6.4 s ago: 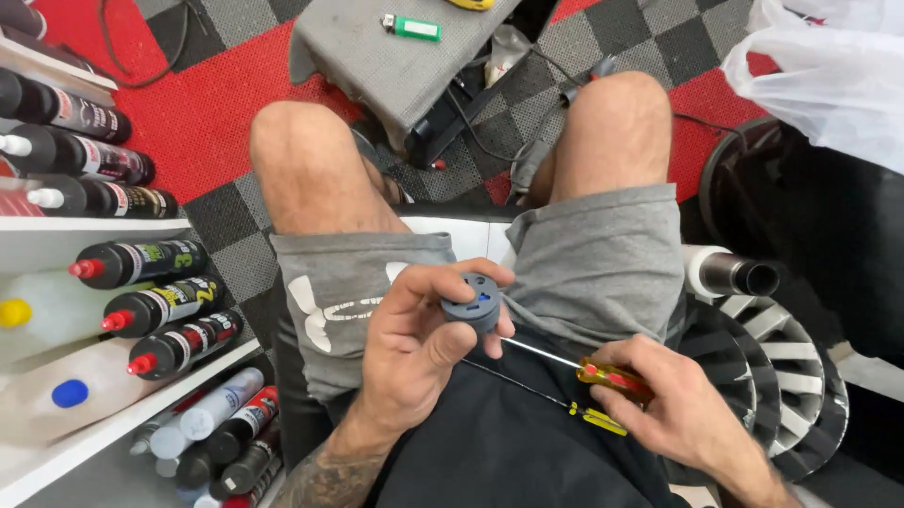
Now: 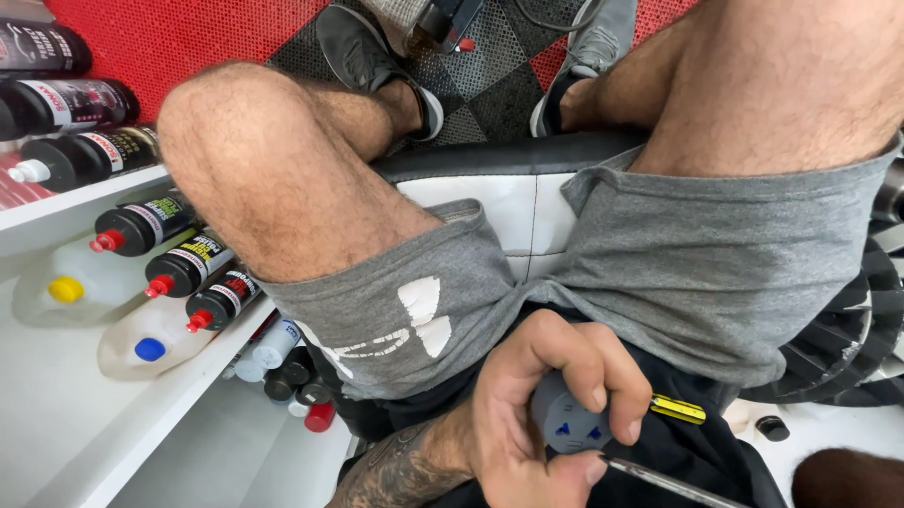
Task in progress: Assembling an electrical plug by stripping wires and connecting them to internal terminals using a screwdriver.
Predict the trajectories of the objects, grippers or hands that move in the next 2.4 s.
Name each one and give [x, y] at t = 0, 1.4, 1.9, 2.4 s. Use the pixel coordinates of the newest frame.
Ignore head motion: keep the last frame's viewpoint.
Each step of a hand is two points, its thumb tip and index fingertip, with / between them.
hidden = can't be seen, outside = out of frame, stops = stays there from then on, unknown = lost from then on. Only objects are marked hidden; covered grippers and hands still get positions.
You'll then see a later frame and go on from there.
round gray socket insert: [571, 413] [586, 406] [590, 404] [578, 394]
left hand: [600, 461]/[587, 393] [620, 442]/[614, 392] [626, 448]/[626, 396] [619, 407]/[600, 378]

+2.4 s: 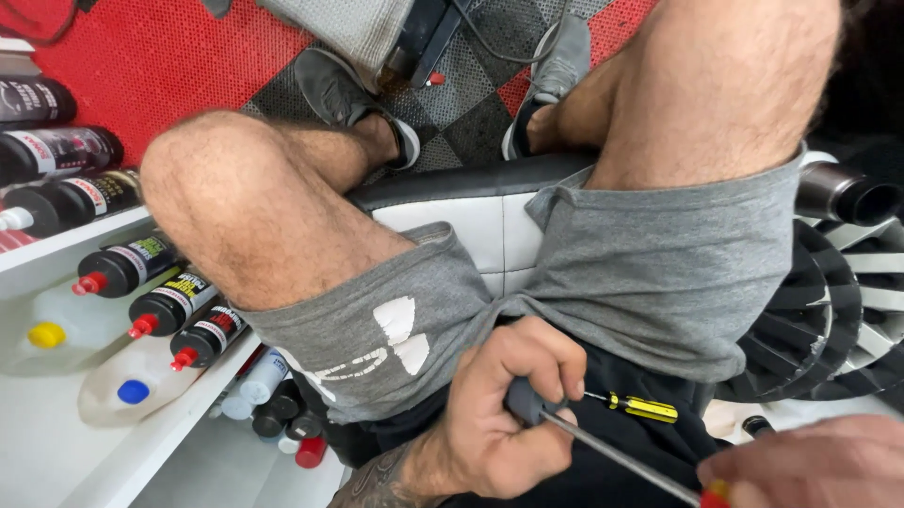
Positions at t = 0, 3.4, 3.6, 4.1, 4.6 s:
round gray socket insert: [530, 401] outside outside hidden hidden
left hand: [568, 410]/[547, 384] outside outside unknown
right hand: [725, 471]/[703, 459] outside outside outside outside

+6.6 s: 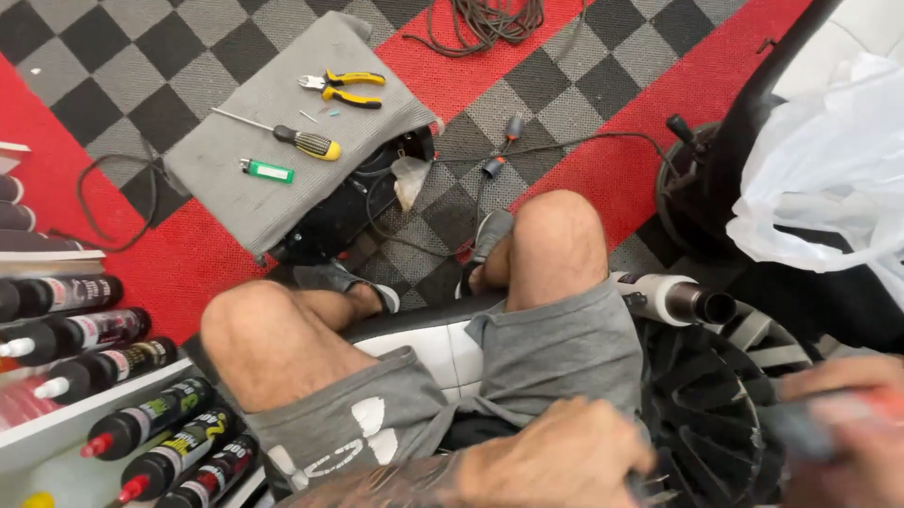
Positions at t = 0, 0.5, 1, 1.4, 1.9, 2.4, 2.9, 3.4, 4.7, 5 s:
round gray socket insert: hidden [542, 406] [514, 402] [521, 427] [533, 442] [532, 436] [523, 399] [516, 403] stops
gray and orange pronged plug: [622, 402] [571, 421] [563, 421] [576, 459] [596, 507] [592, 499] [571, 441] [568, 456] stops
gray and orange socket connector: [819, 423] [671, 379] [610, 380] [618, 383] [623, 401] [617, 398] [602, 433] [645, 437] [573, 415] [578, 416]
left hand: [628, 501]/[620, 488] [620, 453]/[573, 392] [591, 445]/[551, 383] [604, 480]/[574, 416] [613, 494]/[593, 442] [612, 487]/[588, 439] [577, 434]/[550, 394] [500, 398]/[526, 392] [500, 427]/[491, 398] [500, 438]/[496, 401]
right hand: [820, 379]/[821, 373] [704, 372]/[665, 348] [635, 353]/[593, 348] [636, 340]/[583, 363] [633, 348]/[583, 384] [621, 364]/[589, 384] [547, 491]/[576, 378] [637, 466]/[608, 377] [581, 379]/[573, 383] [584, 381]/[577, 385]

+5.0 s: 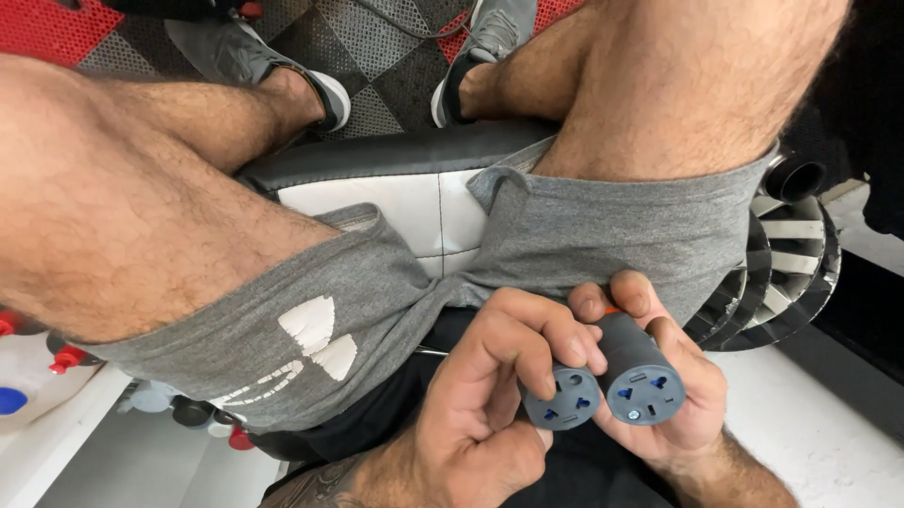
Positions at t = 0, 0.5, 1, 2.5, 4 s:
round gray socket insert: [561, 397] [499, 361] hidden hidden outside
gray and orange pronged plug: [572, 368] [572, 368] [583, 372] [604, 374] hidden
gray and orange socket connector: [637, 370] [651, 379] [711, 363] [750, 395] outside
left hand: [528, 433]/[540, 395] [504, 395]/[510, 358] [609, 401]/[584, 337] [643, 399]/[599, 384] outside
right hand: [663, 321]/[640, 315] [698, 341]/[670, 327] [722, 399]/[752, 345] [730, 431]/[775, 397] outside

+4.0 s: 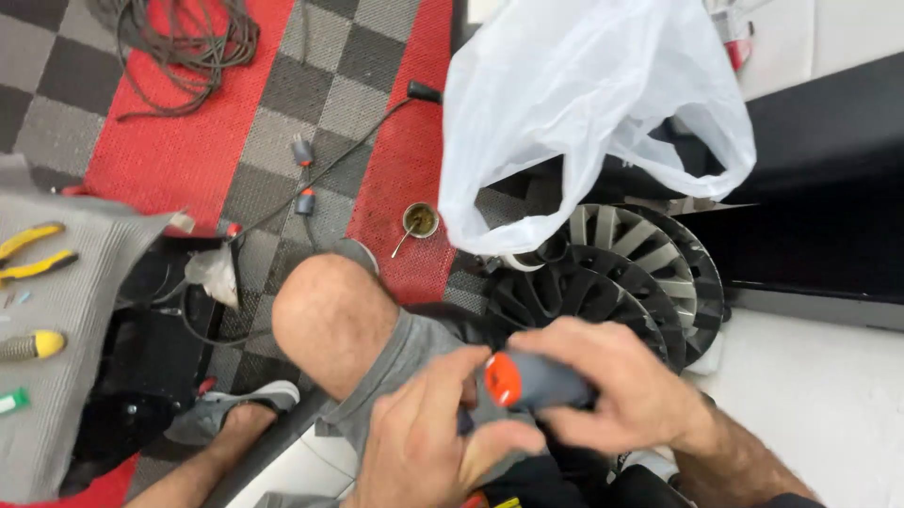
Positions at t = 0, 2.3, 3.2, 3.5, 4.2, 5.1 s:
round gray socket insert: [463, 421] hidden hidden outside hidden outside
black cable with stripped end: [226, 340] [263, 243] [135, 113] outside outside outside
right hand: [546, 402]/[521, 339] [297, 229]/[307, 225] [231, 122]/[230, 111] [70, 354]/[64, 351] outside outside

